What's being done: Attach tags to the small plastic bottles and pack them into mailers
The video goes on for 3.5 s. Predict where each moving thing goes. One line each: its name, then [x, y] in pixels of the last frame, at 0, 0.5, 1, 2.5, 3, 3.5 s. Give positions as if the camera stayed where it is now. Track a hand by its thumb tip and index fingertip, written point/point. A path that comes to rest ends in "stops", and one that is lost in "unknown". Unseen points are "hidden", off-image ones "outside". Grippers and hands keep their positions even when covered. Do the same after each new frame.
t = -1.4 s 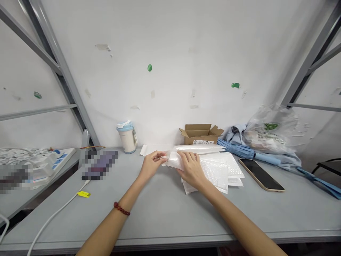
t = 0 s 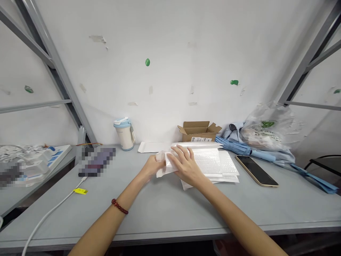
white bubble mailer: [191, 161] [189, 158] [197, 158] [207, 153] stops
left hand: [169, 161]/[169, 161] [170, 158]/[170, 159] [166, 156]/[168, 154] unknown
right hand: [175, 164]/[168, 155] [177, 162]/[168, 155] [179, 159]/[173, 155] [184, 152]/[189, 152] [184, 152]/[188, 152] [179, 156]/[182, 150]

